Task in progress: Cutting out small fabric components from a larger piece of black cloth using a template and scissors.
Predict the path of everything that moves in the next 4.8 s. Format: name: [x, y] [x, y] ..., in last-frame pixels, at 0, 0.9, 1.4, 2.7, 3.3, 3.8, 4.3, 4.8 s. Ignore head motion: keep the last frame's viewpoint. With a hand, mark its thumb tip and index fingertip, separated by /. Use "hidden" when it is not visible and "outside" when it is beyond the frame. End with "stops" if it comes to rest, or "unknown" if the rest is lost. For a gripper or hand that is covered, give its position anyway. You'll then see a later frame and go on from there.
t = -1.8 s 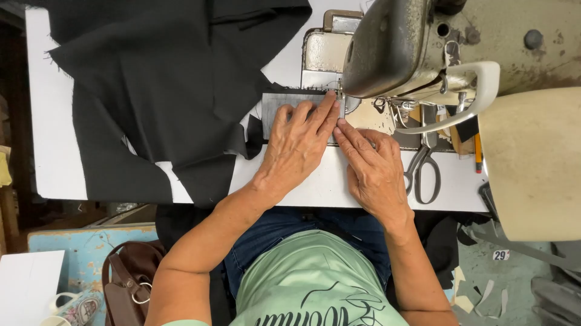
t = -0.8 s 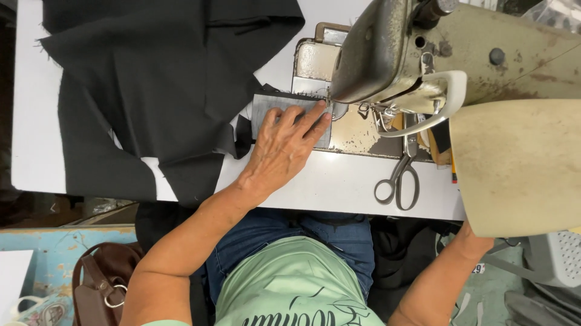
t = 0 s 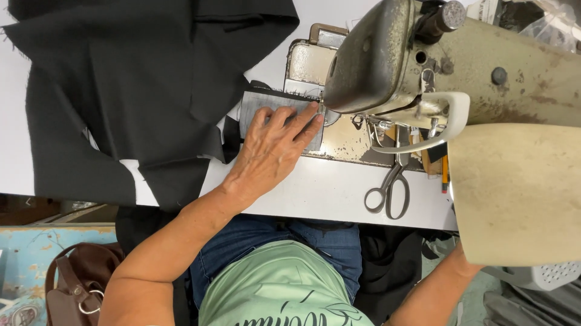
small grey-faced black fabric piece with template: [281, 118] [281, 116] [283, 117] [283, 106] [284, 101] [285, 99] stops
left hand: [299, 135]/[317, 123] [292, 128]/[319, 118] [301, 130]/[317, 123] [296, 140]/[307, 135] [296, 132]/[308, 129] [294, 128]/[309, 124] [295, 127]/[312, 122] [297, 129]/[313, 120]
right hand: [475, 195]/[476, 206] [492, 210]/[484, 231] [325, 157]/[311, 145] [329, 158]/[316, 140] [331, 155]/[317, 130] [332, 153]/[321, 126] [333, 152]/[323, 123] [333, 149]/[324, 121]

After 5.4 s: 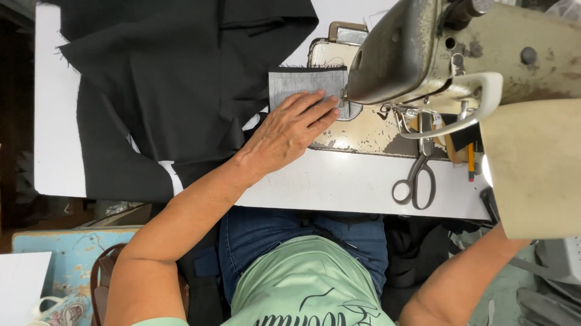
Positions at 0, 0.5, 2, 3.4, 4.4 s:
right hand: [523, 206]/[565, 235] [541, 196]/[572, 208] [334, 138]/[344, 119] [338, 138]/[341, 122] [344, 134]/[343, 116]

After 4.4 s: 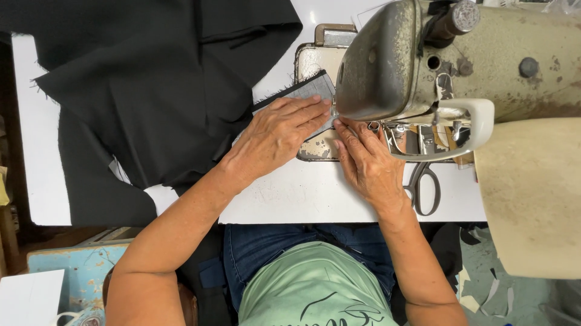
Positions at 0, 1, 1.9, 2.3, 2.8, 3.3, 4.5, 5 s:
small grey-faced black fabric piece with template: [296, 114] [297, 114] [300, 123] [300, 123] [299, 122] [299, 120] [305, 126] [306, 126]
right hand: [336, 141]/[334, 123] [340, 136]/[337, 121] [333, 146]/[332, 131] [335, 145]/[332, 132] [333, 143]/[331, 128] [336, 141]/[333, 124] [325, 150]/[326, 133] [327, 149]/[325, 132]

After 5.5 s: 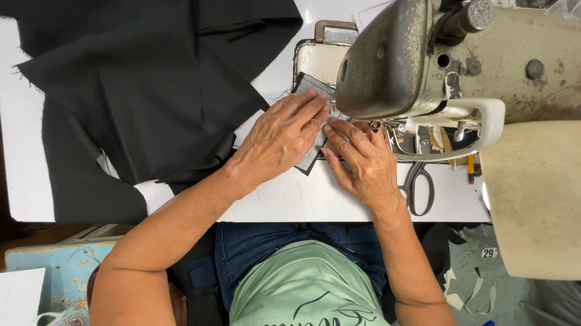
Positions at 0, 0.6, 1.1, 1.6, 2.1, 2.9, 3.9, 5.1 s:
left hand: [319, 127]/[326, 111] [320, 127]/[327, 109] [320, 128]/[327, 109] [321, 127]/[328, 108] [306, 129]/[303, 139] [280, 175]/[290, 163] [281, 158]/[286, 160] [272, 163]/[288, 163]
right hand: [325, 146]/[324, 129] [326, 144]/[326, 128] [327, 142]/[326, 127] [343, 140]/[329, 130] [350, 182]/[330, 182] [327, 168]/[331, 172] [314, 188]/[312, 181] [291, 186]/[289, 171]

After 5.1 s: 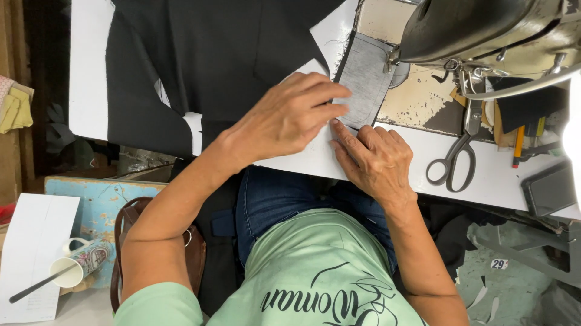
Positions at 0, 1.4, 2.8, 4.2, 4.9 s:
left hand: [324, 107]/[341, 110] [345, 115]/[350, 117] [354, 103]/[380, 81] [354, 105]/[388, 75] [354, 106]/[386, 75]
right hand: [336, 138]/[338, 120] [346, 144]/[352, 130] [358, 131]/[364, 122] [363, 129]/[365, 122] [365, 126]/[364, 120]

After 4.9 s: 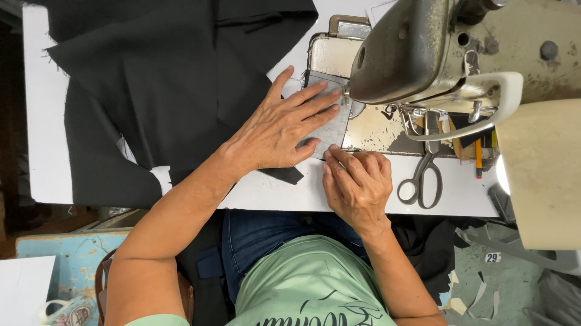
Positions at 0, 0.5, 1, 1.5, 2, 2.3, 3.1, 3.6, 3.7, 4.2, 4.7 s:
small grey-faced black fabric piece with template: [323, 116] [324, 113] [325, 107] [326, 100] [326, 95] [326, 91] [328, 81] [329, 76] [329, 75] stops
left hand: [316, 141]/[341, 110] [321, 136]/[333, 130] [325, 141]/[327, 143] [321, 139]/[327, 141] [320, 135]/[330, 136] [319, 131]/[331, 133] [321, 125]/[332, 124] [318, 118]/[333, 118] [317, 117]/[333, 117] [313, 114]/[331, 115] [312, 115]/[332, 114]
right hand: [326, 163]/[325, 156] [329, 158]/[329, 154] [333, 156]/[332, 152] [336, 150]/[334, 143] [336, 145]/[337, 138] [340, 143]/[338, 135] [337, 142]/[339, 125] [333, 140]/[340, 121] [331, 140]/[340, 121] [334, 133]/[339, 117] [335, 132]/[340, 115]

